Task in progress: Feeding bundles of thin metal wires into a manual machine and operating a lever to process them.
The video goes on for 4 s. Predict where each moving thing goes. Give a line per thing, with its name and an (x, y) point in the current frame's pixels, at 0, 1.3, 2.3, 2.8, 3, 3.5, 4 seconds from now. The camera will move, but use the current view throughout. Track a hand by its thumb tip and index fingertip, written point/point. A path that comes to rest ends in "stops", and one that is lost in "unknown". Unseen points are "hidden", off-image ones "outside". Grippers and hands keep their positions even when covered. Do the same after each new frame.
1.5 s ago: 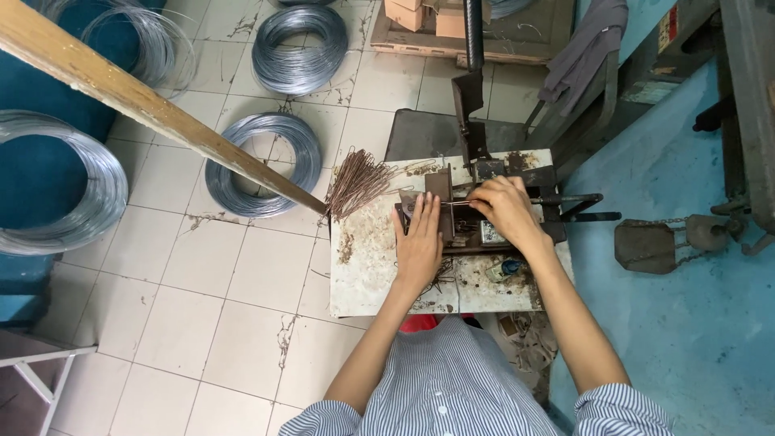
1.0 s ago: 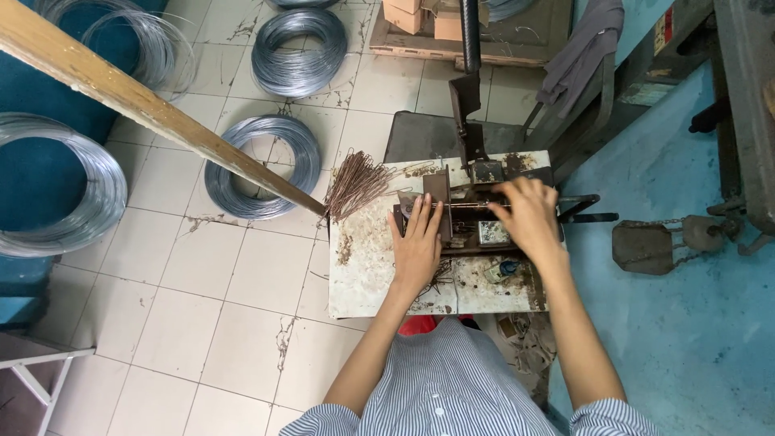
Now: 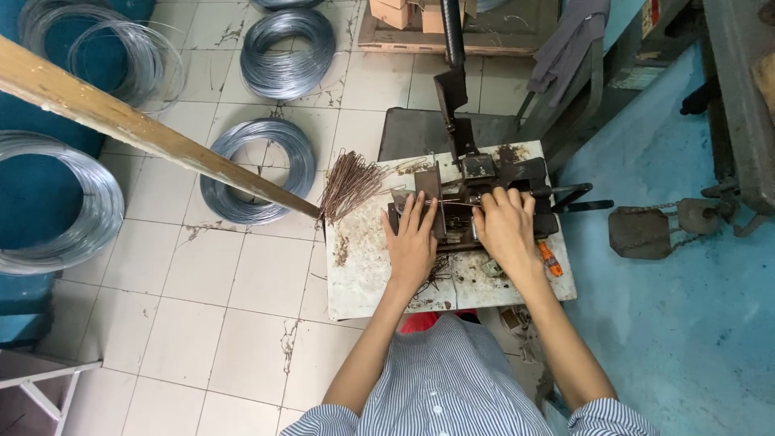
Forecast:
left hand: (430, 233)/(437, 199) (462, 229)/(435, 198) (449, 231)/(450, 202) stops
right hand: (475, 212)/(485, 210) (442, 269)/(452, 233) (587, 193)/(598, 187) (580, 178)/(578, 184) (576, 178)/(569, 187) (568, 181)/(564, 195) (553, 181)/(567, 201)

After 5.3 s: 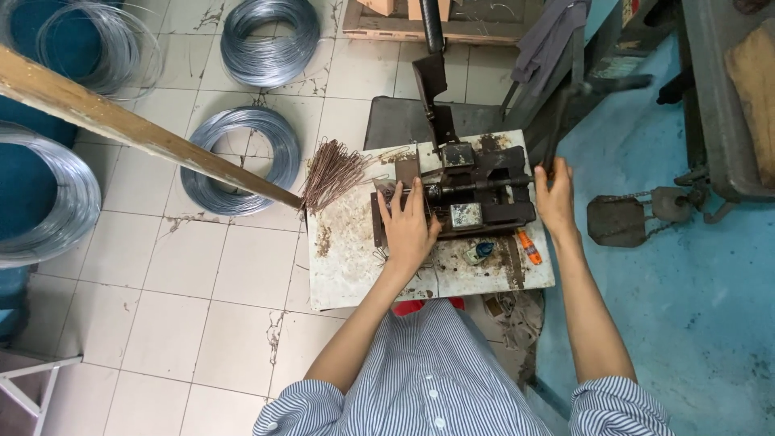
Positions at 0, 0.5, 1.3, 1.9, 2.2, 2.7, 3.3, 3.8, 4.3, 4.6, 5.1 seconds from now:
black clamp lever: (435, 48) (435, 48) (436, 51) (480, 141) (479, 216) (476, 214) stops
black crank handle with shaft: (556, 131) (546, 187) (541, 192) (541, 192) (541, 192) (551, 192) (537, 214) (574, 204) (566, 139) (546, 151) (537, 208)
left hand: (430, 218)/(418, 180) (431, 218)/(418, 181) (431, 200)/(414, 166) (495, 182)/(465, 122) (507, 284)/(532, 254) (548, 314)/(548, 281) (536, 272)/(531, 240) (543, 272)/(542, 229) (543, 268)/(540, 222) (540, 267)/(537, 222) (531, 269)/(535, 226)
right hand: (540, 165)/(543, 166) (538, 168)/(540, 193) (421, 41)/(433, 21) (454, 140)/(466, 122) (468, 217)/(465, 200) (547, 195)/(548, 181) (538, 251)/(537, 232) (604, 247)/(589, 220) (596, 113)/(590, 63) (559, 142)/(548, 86) (534, 248)/(530, 225)

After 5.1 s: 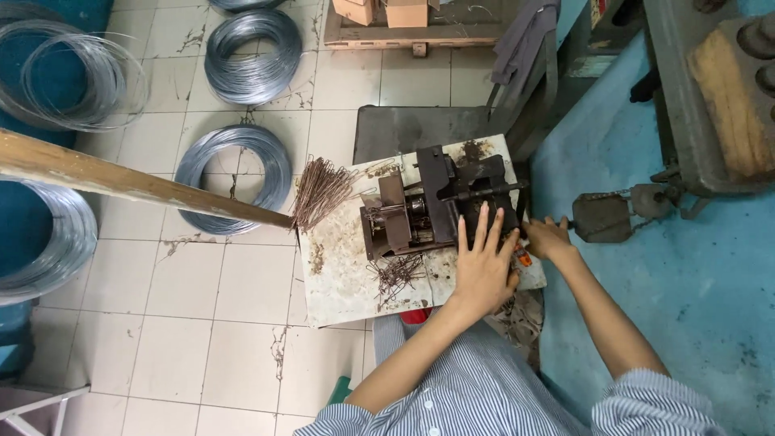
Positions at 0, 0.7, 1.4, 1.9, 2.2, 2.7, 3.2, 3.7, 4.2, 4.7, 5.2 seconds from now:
black crank handle with shaft: (523, 208) (557, 191) (521, 160) (527, 180) (525, 203) (550, 220) (541, 143) (523, 143) (526, 186) (536, 225) (556, 171)
left hand: (516, 273)/(517, 231) (529, 283)/(528, 236) (527, 274)/(527, 233) (523, 270)/(520, 232) (519, 267)/(515, 232) (522, 268)/(521, 222) (523, 268)/(519, 223) (526, 266)/(519, 223) (517, 265)/(512, 228) (519, 266)/(515, 228) (525, 271)/(517, 239)
right hand: (525, 246)/(519, 223) (606, 210)/(589, 195) (523, 138)/(512, 107) (516, 204)/(514, 170) (524, 236)/(522, 215) (596, 259)/(575, 251) (569, 98)/(564, 50) (552, 100)/(540, 43) (532, 213)/(515, 178) (552, 276)/(555, 265) (601, 174)/(587, 156)

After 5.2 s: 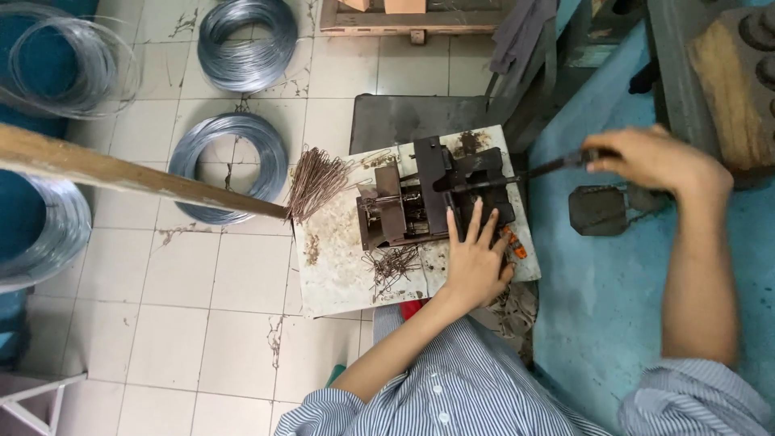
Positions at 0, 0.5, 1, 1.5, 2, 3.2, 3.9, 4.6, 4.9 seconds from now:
black crank handle with shaft: (549, 167) (512, 141) (519, 180) (531, 221) (568, 185) (520, 173) (523, 210) (529, 202) (546, 211)
left hand: (516, 267)/(510, 235) (513, 262)/(507, 233) (508, 262)/(501, 230) (509, 261)/(502, 228) (518, 271)/(511, 230) (513, 254)/(502, 224) (511, 251)/(500, 225) (514, 248)/(507, 218) (439, 202)/(426, 174)
right hand: (595, 170)/(581, 151) (524, 116)/(528, 73) (518, 196)/(504, 167) (549, 262)/(546, 251) (596, 169)/(582, 160) (521, 193)/(510, 160) (538, 245)/(527, 224) (514, 211)/(522, 179) (518, 218)/(529, 198)

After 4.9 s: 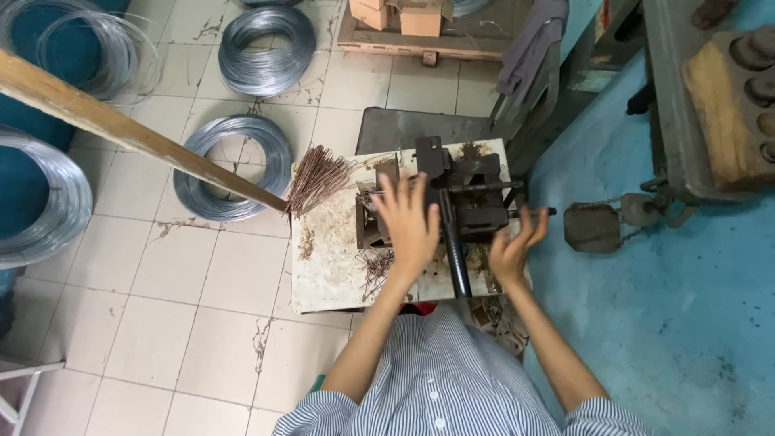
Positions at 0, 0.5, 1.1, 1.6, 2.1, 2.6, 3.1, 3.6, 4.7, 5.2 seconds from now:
black clamp lever: (446, 212) (448, 212) (435, 129) (413, 63) stops
black crank handle with shaft: (513, 200) (513, 200) (513, 200) (513, 200) (513, 200) (536, 196) (539, 198) (546, 192) (529, 194) (525, 196)
left hand: (433, 201)/(423, 172) (417, 183)/(402, 156) (414, 184)/(404, 157) (412, 184)/(406, 159) (412, 184)/(406, 159) (415, 186)/(406, 162) (414, 184)/(406, 162) (411, 198)/(408, 177) (409, 193)/(407, 187) (419, 205)/(411, 173)
right hand: (509, 229)/(521, 209) (440, 271)/(455, 258) (424, 122)/(434, 110) (396, 17)/(414, 9) (460, 136)/(465, 137) (508, 176)/(501, 190) (534, 178)/(525, 191) (543, 173)/(546, 175) (491, 175)/(491, 176) (468, 180)/(472, 180)

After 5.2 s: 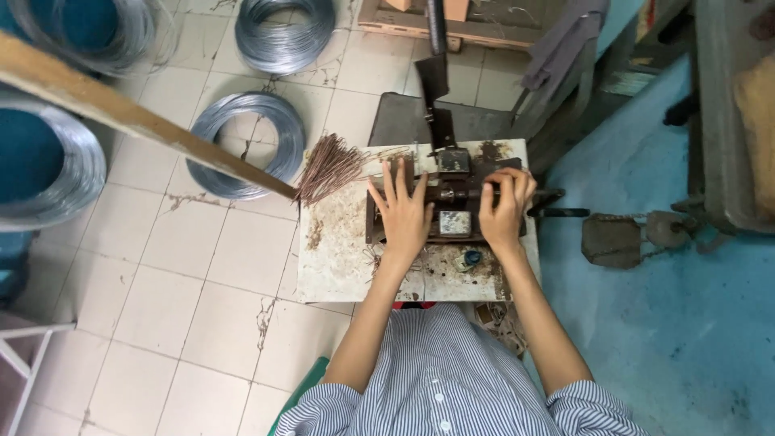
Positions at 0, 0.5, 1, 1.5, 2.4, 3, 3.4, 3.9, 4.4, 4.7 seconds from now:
thin copper-colored wire piece: hidden hidden hidden hidden (335, 164) (339, 151) (338, 154) (377, 181) (421, 195) (430, 192)
left hand: (432, 206)/(426, 173) (340, 208)/(326, 198) (325, 207)/(325, 196) (331, 175)/(335, 162) (349, 173)/(348, 164) (354, 150)/(350, 147) (343, 149)/(343, 144) (366, 164)/(366, 156) (389, 200)/(387, 181) (394, 218)/(395, 188)
right hand: (486, 184)/(489, 184) (389, 201)/(385, 190) (355, 217)/(352, 196) (344, 220)/(345, 194) (346, 222)/(337, 206) (350, 220)/(345, 203) (356, 215)/(348, 202) (388, 197)/(387, 187) (453, 205)/(454, 204) (460, 196)/(469, 197)

